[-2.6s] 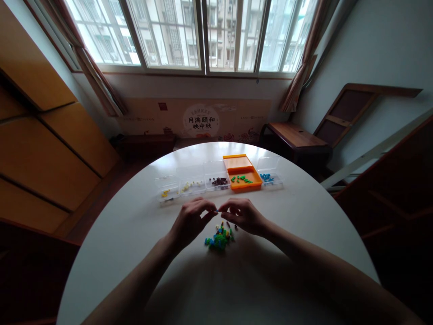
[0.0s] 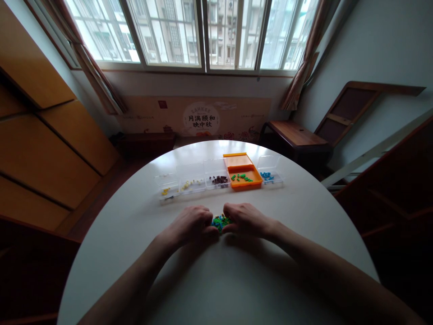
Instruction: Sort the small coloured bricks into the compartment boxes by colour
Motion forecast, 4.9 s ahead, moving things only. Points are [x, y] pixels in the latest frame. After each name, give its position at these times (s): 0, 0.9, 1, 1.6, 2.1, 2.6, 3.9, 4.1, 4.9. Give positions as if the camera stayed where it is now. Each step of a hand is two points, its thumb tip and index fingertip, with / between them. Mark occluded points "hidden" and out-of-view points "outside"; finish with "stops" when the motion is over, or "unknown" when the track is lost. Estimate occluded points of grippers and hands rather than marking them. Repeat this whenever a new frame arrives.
small blue brick: hidden hidden hidden [219, 216] [231, 197] hidden hidden hidden hidden
small blue brick: hidden hidden hidden hidden hidden hidden [222, 216] [222, 212] [271, 173]
left hand: [220, 232]/[205, 231] [208, 226]/[210, 226] [209, 226]/[211, 227] [220, 216]/[216, 218] [223, 220]/[216, 218] [213, 213]/[213, 216] [220, 212]/[220, 215] [220, 213]/[220, 216] [211, 210]/[214, 212]
right hand: [222, 232]/[228, 219] [227, 230]/[232, 221] [227, 230]/[232, 221] [221, 221]/[218, 219] [233, 198]/[232, 198] [272, 169]/[272, 169] [223, 217]/[224, 222] [223, 216]/[223, 220] [272, 168]/[271, 167]

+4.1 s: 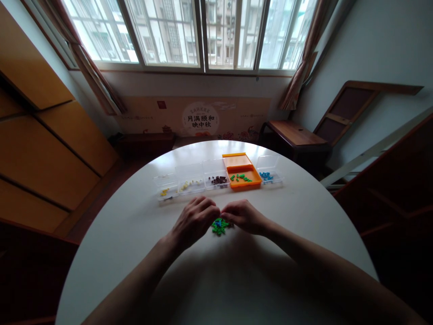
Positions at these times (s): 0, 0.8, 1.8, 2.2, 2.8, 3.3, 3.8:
small blue brick: [221, 214] [270, 174] hidden hidden hidden hidden hidden
small blue brick: hidden hidden hidden hidden [223, 215] [264, 169] hidden
left hand: [218, 215]/[218, 217] [209, 211]/[212, 213] [218, 227]/[220, 228] [220, 221]/[219, 225] [221, 216]/[220, 218] [217, 214]/[216, 211] [207, 223]/[214, 222]
right hand: [221, 217]/[221, 222] [270, 169]/[269, 167] [251, 180]/[248, 179] [241, 189]/[239, 189] [225, 218]/[224, 222] [265, 170]/[264, 169] [263, 172]/[261, 171]

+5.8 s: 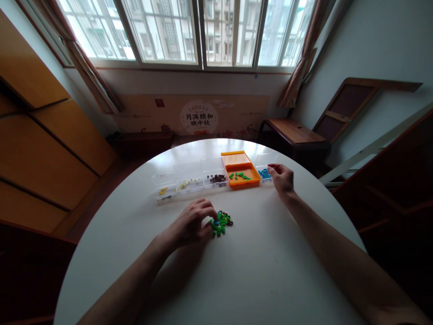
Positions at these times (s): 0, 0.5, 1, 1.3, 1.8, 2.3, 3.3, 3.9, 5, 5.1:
small blue brick: hidden hidden hidden [219, 216] [221, 212] [250, 173] hidden hidden hidden hidden
left hand: [209, 224]/[216, 223] [215, 226]/[218, 227] [217, 223]/[217, 227] [220, 218]/[219, 221] [221, 214]/[219, 218] [219, 214]/[217, 216] [211, 220]/[217, 222] [214, 222]/[215, 225] [221, 211]/[220, 213] [221, 212]/[220, 213]
right hand: [268, 167]/[267, 166] [255, 173]/[254, 172] [242, 184]/[240, 183] [229, 205]/[227, 205] [224, 217]/[223, 218] [251, 174]/[250, 175] [258, 171]/[256, 171] [253, 174]/[251, 174] [223, 214]/[222, 216] [223, 215]/[221, 217]

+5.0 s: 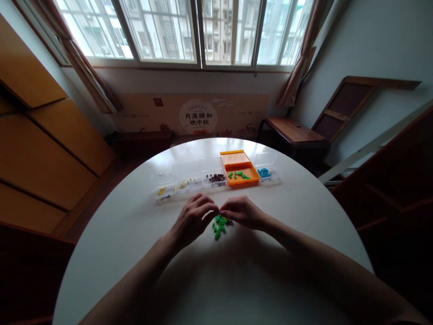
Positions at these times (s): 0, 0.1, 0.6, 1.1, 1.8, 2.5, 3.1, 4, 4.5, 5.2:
small blue brick: [219, 211] [219, 212] [263, 167] hidden hidden hidden hidden hidden hidden hidden
small blue brick: hidden hidden hidden hidden hidden [220, 211] [242, 184] hidden hidden hidden
left hand: [218, 212]/[218, 214] [219, 213]/[217, 214] [218, 213]/[217, 213] [211, 207]/[213, 208] [212, 215]/[215, 218] [220, 212]/[219, 212] [218, 214]/[217, 213] [217, 221]/[220, 221] [216, 215]/[217, 219] [219, 210]/[216, 215]
right hand: [221, 215]/[220, 217] [221, 216]/[219, 218] [263, 167]/[262, 166] [273, 165]/[271, 164] [246, 179]/[243, 178] [221, 215]/[218, 216] [242, 184]/[241, 184] [261, 171]/[260, 169] [257, 172]/[256, 172] [223, 214]/[220, 213]

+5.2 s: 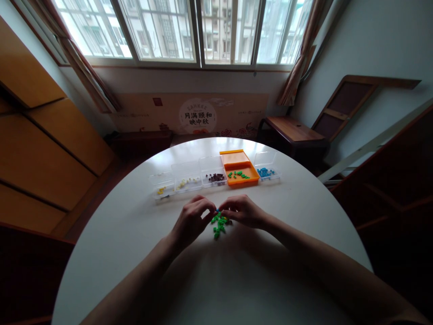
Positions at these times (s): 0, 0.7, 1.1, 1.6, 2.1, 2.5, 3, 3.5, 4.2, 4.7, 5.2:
small blue brick: [217, 212] [219, 211] [256, 170] hidden hidden hidden hidden hidden hidden hidden hidden
small blue brick: hidden hidden hidden hidden hidden hidden hidden hidden [218, 214] [268, 169] hidden
left hand: [217, 211]/[214, 215] [218, 214]/[216, 220] [214, 211]/[210, 215] [209, 212]/[214, 209] [212, 213]/[215, 214] [211, 214]/[214, 216] [211, 211]/[212, 214] [215, 209]/[215, 212] [219, 214]/[215, 214] [211, 205]/[210, 205] [205, 202]/[208, 203]
right hand: [221, 214]/[218, 213] [221, 217]/[220, 218] [256, 170]/[254, 171] [265, 168]/[263, 167] [255, 173]/[252, 173] [252, 175]/[249, 174] [241, 184]/[238, 184] [232, 194]/[229, 194] [223, 213]/[220, 214] [269, 166]/[267, 165] [249, 177]/[246, 175]

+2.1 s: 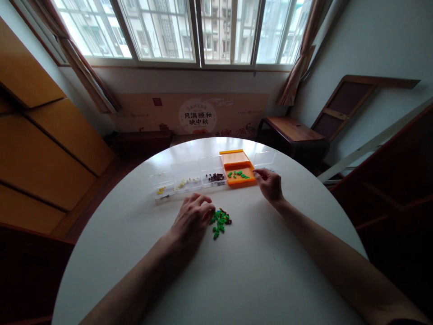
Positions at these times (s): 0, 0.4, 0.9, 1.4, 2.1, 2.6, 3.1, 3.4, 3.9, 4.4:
small blue brick: hidden hidden hidden hidden [219, 213] [269, 169] hidden hidden hidden hidden
left hand: [213, 212]/[215, 213] [212, 213]/[215, 215] [212, 210]/[213, 213] [216, 208]/[216, 211] [220, 213]/[216, 213] [212, 204]/[211, 204] [206, 201]/[209, 202] [207, 201]/[209, 202] [209, 207]/[212, 208] [207, 212]/[212, 215]
right hand: [255, 172]/[252, 172] [253, 174]/[250, 173] [242, 183]/[239, 184] [233, 193]/[230, 194] [224, 211]/[221, 213] [269, 166]/[268, 164] [250, 176]/[247, 174] [225, 214]/[220, 212] [223, 216]/[219, 217] [221, 215]/[219, 216]

